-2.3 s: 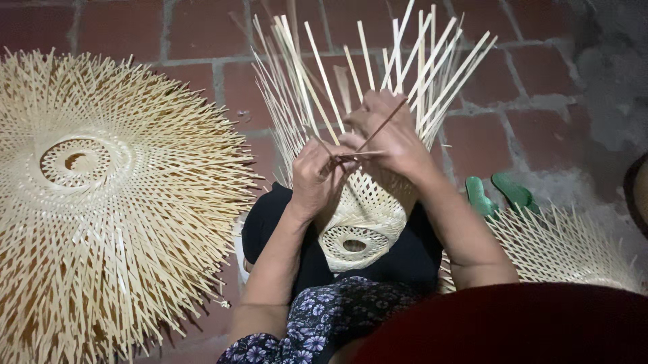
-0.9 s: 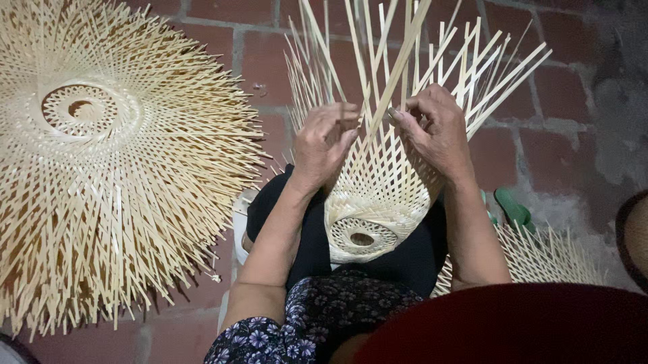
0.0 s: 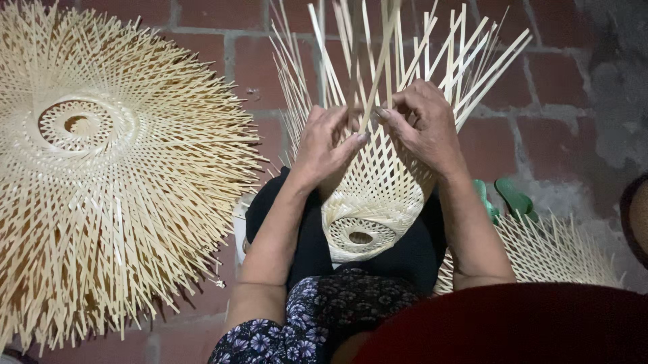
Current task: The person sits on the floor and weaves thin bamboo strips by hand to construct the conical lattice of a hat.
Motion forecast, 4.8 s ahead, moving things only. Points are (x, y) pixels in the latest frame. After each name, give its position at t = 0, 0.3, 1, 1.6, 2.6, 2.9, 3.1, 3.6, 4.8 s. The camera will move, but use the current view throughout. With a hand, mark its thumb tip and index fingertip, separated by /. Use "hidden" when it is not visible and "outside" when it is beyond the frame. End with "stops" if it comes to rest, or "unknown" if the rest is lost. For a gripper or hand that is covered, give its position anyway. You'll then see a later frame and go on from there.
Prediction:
partly woven conical bamboo hat: (375, 180) (374, 178) (354, 192) (362, 173) (378, 175) (378, 175) (380, 176) (368, 179) (377, 175)
left hand: (363, 137)/(358, 112) (367, 143)/(352, 136) (318, 153)/(317, 146) (324, 122)/(323, 119) (359, 134)/(346, 127) (364, 123)/(355, 116) (361, 119)/(358, 113) (340, 126)/(336, 119) (363, 123)/(357, 112)
right hand: (381, 114)/(389, 110) (378, 113)/(391, 95) (324, 149)/(325, 134) (358, 126)/(365, 128) (370, 113)/(372, 111) (374, 109)/(367, 90) (365, 111)/(374, 87) (360, 103)/(366, 102) (339, 119)/(338, 86)

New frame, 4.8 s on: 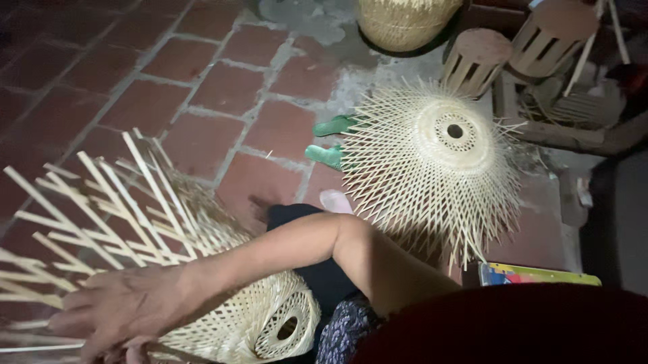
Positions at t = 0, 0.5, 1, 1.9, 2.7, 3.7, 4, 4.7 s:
partly woven conical bamboo hat: (213, 318) (208, 310) (210, 318) (223, 291) (206, 298) (193, 316) (194, 319) (198, 315)
right hand: (117, 363)/(76, 356) (117, 358)/(88, 338) (106, 353)/(94, 338) (170, 232)/(170, 233) (158, 267)/(136, 253) (118, 307)/(118, 291) (114, 307)/(90, 286) (119, 312)/(85, 294)

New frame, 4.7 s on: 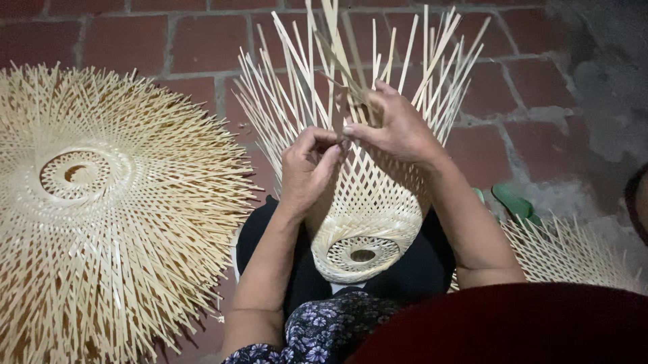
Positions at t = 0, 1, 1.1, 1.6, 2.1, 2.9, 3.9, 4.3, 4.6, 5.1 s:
partly woven conical bamboo hat: (368, 190) (352, 186) (352, 185) (364, 186) (378, 187) (386, 187) (395, 183) (401, 183) (406, 183) (409, 181)
left hand: (336, 145)/(337, 144) (324, 131)/(322, 123) (324, 131)/(325, 119) (345, 122)/(344, 114) (345, 111)/(346, 83) (371, 123)/(373, 110) (384, 125)/(389, 100) (397, 115)/(397, 103) (397, 124)/(413, 103) (394, 110)/(401, 72)
right hand: (346, 132)/(345, 100) (350, 127)/(346, 105) (351, 124)/(348, 108) (361, 118)/(361, 108) (360, 115)/(362, 112) (393, 117)/(393, 110) (429, 120)/(435, 110) (432, 114)/(431, 104) (433, 119)/(436, 105) (441, 111)/(444, 102)

